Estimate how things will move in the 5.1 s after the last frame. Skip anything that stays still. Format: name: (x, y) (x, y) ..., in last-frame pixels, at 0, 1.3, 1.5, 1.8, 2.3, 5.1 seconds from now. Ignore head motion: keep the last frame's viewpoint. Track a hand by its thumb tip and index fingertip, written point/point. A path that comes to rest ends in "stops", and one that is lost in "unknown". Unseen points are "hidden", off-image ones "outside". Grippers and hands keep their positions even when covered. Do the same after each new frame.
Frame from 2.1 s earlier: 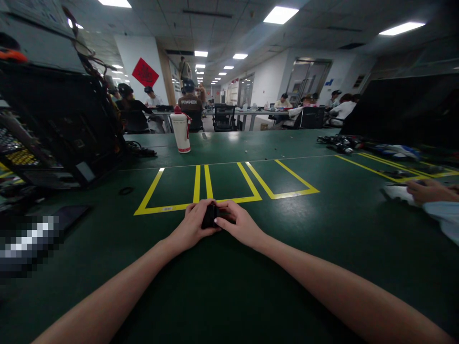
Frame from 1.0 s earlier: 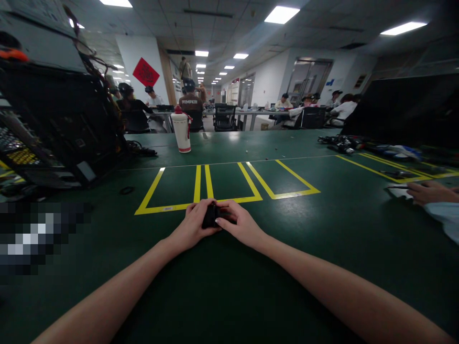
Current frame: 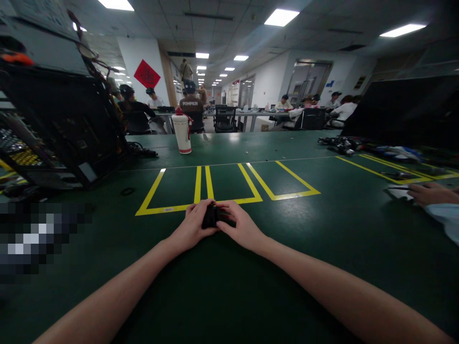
black computer mouse: (212, 217) (213, 217) (213, 217) (215, 216) (213, 213) (150, 311)
left hand: (217, 227)/(217, 203) (217, 228)/(217, 204) (217, 228)/(217, 204) (217, 227)/(216, 203) (219, 220)/(215, 201) (173, 306)/(184, 273)
right hand: (220, 224)/(216, 207) (220, 225)/(214, 208) (222, 225)/(214, 208) (227, 223)/(219, 205) (224, 222)/(218, 207) (271, 278)/(261, 263)

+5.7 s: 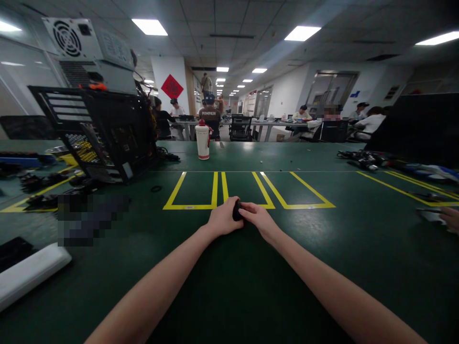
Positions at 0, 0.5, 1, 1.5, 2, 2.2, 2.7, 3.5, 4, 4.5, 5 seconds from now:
black computer mouse: (237, 210) (236, 226) stops
left hand: (242, 222)/(241, 200) (240, 236)/(245, 210) stops
right hand: (241, 211)/(239, 203) (244, 222)/(240, 215) (242, 231)/(241, 218) (243, 227)/(241, 216) (244, 225)/(240, 213) (243, 228)/(240, 217) (243, 225)/(240, 215) (242, 227)/(239, 216) (242, 227)/(240, 215) (243, 226)/(240, 217) (241, 230)/(239, 218)

